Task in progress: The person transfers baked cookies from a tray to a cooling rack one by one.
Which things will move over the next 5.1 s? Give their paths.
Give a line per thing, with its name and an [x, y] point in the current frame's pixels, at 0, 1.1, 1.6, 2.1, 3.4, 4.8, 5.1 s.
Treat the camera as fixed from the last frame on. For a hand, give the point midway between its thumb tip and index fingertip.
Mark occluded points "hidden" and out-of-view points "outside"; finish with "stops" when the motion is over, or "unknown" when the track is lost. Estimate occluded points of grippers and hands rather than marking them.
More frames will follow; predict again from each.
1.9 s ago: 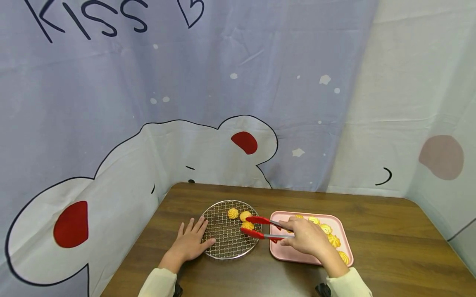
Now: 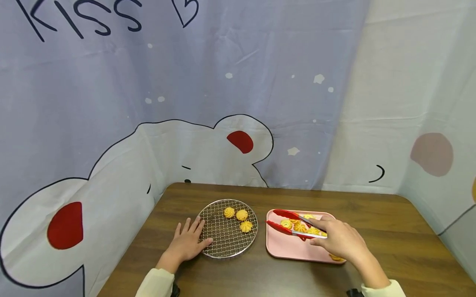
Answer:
red-tipped metal tongs: [299, 227] [328, 237] [340, 238] [350, 240] [350, 232] stops
right hand: [304, 230] [333, 241] [345, 244] [354, 244] [353, 232] stops

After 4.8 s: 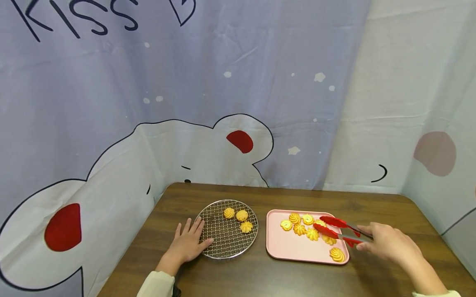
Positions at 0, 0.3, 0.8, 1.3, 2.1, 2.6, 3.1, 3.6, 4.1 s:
red-tipped metal tongs: [347, 233] [347, 232] [343, 230] [331, 230] [301, 226] [285, 225] [271, 224] [261, 224] [256, 225]
pale ridged cookie with dark specks: [320, 224] [318, 221] [315, 218] [302, 219] [275, 218] [258, 218] [245, 220] [236, 222] [231, 223]
right hand: [350, 235] [351, 235] [348, 235] [335, 235] [306, 229] [289, 227] [274, 225] [264, 227] [258, 226]

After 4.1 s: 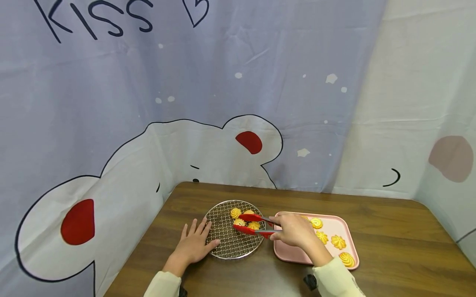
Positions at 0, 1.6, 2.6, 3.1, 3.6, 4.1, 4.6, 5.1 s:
red-tipped metal tongs: [264, 226] [289, 226] [324, 229] [336, 232] [345, 234] [345, 232] [346, 229] [344, 228]
right hand: [266, 226] [292, 228] [329, 234] [338, 236] [348, 238] [349, 235] [348, 231] [348, 230]

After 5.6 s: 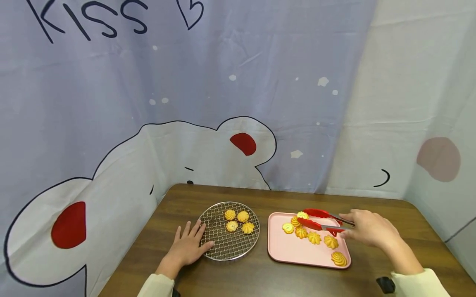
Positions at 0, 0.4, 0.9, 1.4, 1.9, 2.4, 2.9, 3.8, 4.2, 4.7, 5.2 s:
red-tipped metal tongs: [330, 223] [318, 219] [301, 218] [283, 217] [266, 216] [252, 215] [242, 214] [237, 216] [240, 217] [256, 219] [274, 223]
pale round cookie with dark specks: [302, 216] [291, 213] [273, 212] [256, 213] [240, 211] [227, 212] [218, 211] stops
right hand: [334, 224] [322, 222] [304, 220] [286, 220] [270, 216] [256, 216] [245, 215] [239, 218] [242, 219] [260, 221] [279, 224]

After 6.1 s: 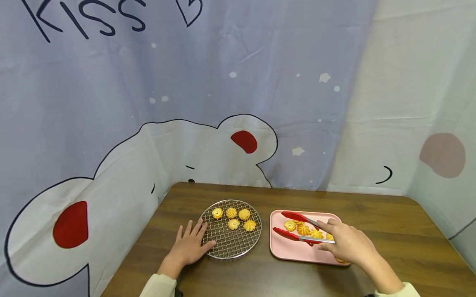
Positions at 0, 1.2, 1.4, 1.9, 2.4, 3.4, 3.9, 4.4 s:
red-tipped metal tongs: [307, 230] [312, 231] [312, 230] [311, 230] [312, 228] [309, 229] [300, 228] [283, 225]
pale round cookie with dark specks: [290, 225] [290, 225] [290, 225] [290, 225] [288, 225] [284, 224] [273, 224] [257, 223]
right hand: [311, 234] [315, 234] [315, 234] [315, 233] [315, 231] [313, 232] [302, 230] [286, 226]

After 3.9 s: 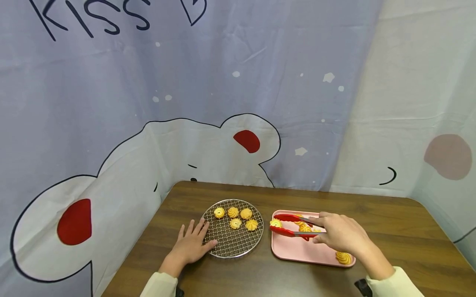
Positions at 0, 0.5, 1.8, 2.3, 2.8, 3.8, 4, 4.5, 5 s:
red-tipped metal tongs: [302, 228] [285, 224] [251, 224] [244, 223] [241, 224] [259, 225] [268, 225] [288, 228] [305, 228]
pale round cookie with dark specks: [275, 224] [260, 222] [226, 224] [222, 223] stops
right hand: [304, 230] [288, 226] [254, 225] [247, 224] [244, 226] [264, 227] [272, 227] [291, 230] [310, 233]

